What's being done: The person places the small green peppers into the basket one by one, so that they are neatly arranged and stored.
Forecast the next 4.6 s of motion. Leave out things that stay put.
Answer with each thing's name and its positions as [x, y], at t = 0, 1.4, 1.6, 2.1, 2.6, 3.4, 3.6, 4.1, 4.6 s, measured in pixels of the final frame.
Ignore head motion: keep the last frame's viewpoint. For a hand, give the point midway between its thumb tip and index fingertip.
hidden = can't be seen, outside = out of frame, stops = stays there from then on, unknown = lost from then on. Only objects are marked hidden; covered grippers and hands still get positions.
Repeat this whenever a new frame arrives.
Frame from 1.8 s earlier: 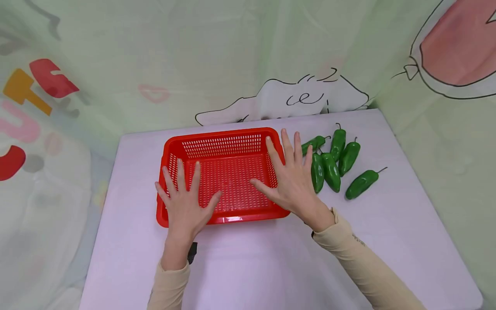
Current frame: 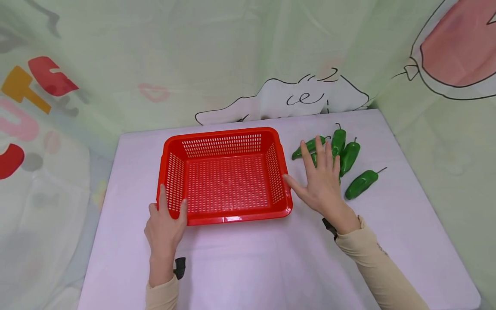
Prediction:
small green pepper: [361, 183] [358, 181] [356, 182] [358, 184] [354, 180] [325, 157] [315, 158] [284, 153] [241, 161]
right hand: [305, 160] [375, 165] [375, 168] [371, 171] [367, 165] [337, 145] [325, 142] [293, 137] [248, 146]

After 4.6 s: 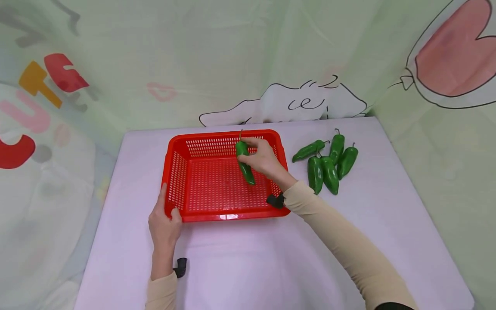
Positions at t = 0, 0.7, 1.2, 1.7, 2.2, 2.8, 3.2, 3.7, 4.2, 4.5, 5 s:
small green pepper: [244, 163] [216, 167] [208, 174] [202, 178] [199, 182] stops
right hand: [251, 148] [222, 154] [214, 161] [209, 165] [206, 170] [208, 170] [212, 161] [227, 144] [269, 131] [296, 133] [333, 136]

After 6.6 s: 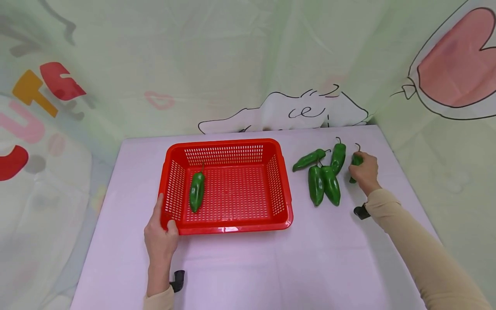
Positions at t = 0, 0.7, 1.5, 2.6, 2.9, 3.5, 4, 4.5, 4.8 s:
small green pepper: [356, 166] [355, 165] [324, 143] [237, 155] [224, 164] [215, 180] [213, 186] stops
right hand: [366, 160] [370, 157] [340, 137] [252, 144] [238, 153] [227, 170] [224, 175] stops

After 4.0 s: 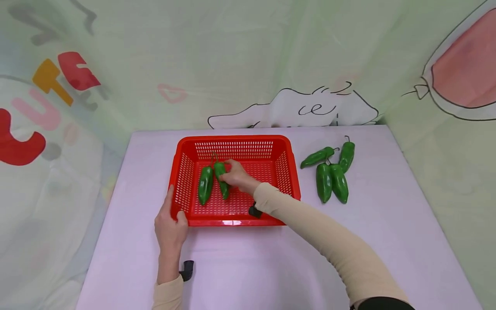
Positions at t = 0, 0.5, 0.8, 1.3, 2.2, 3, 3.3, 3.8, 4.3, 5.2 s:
right hand: [233, 170] [230, 173] [232, 173] [243, 168] [305, 138] [357, 152] [361, 156] [361, 156] [361, 151] [366, 151]

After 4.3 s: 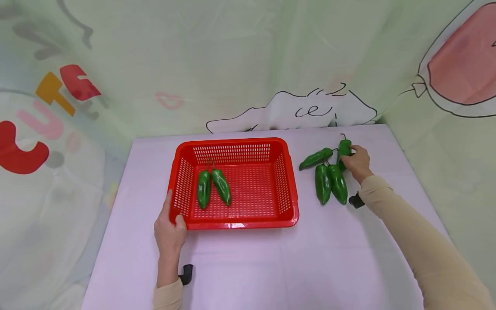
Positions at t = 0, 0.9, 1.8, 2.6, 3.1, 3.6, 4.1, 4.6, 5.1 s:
small green pepper: [344, 154] [348, 155] [321, 140] [265, 149] [236, 163] [232, 174] [231, 182] [227, 186] [228, 187]
right hand: [360, 152] [365, 151] [337, 138] [280, 145] [250, 159] [246, 170] [243, 177] [239, 182] [243, 178]

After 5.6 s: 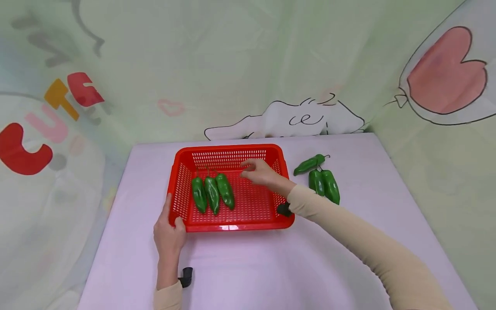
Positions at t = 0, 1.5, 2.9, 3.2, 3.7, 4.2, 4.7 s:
small green pepper: [331, 187] [331, 187] [331, 186] [331, 181] [311, 166] [272, 164] [246, 171]
right hand: [252, 171] [338, 155] [340, 169] [341, 163] [320, 148] [281, 145] [254, 156]

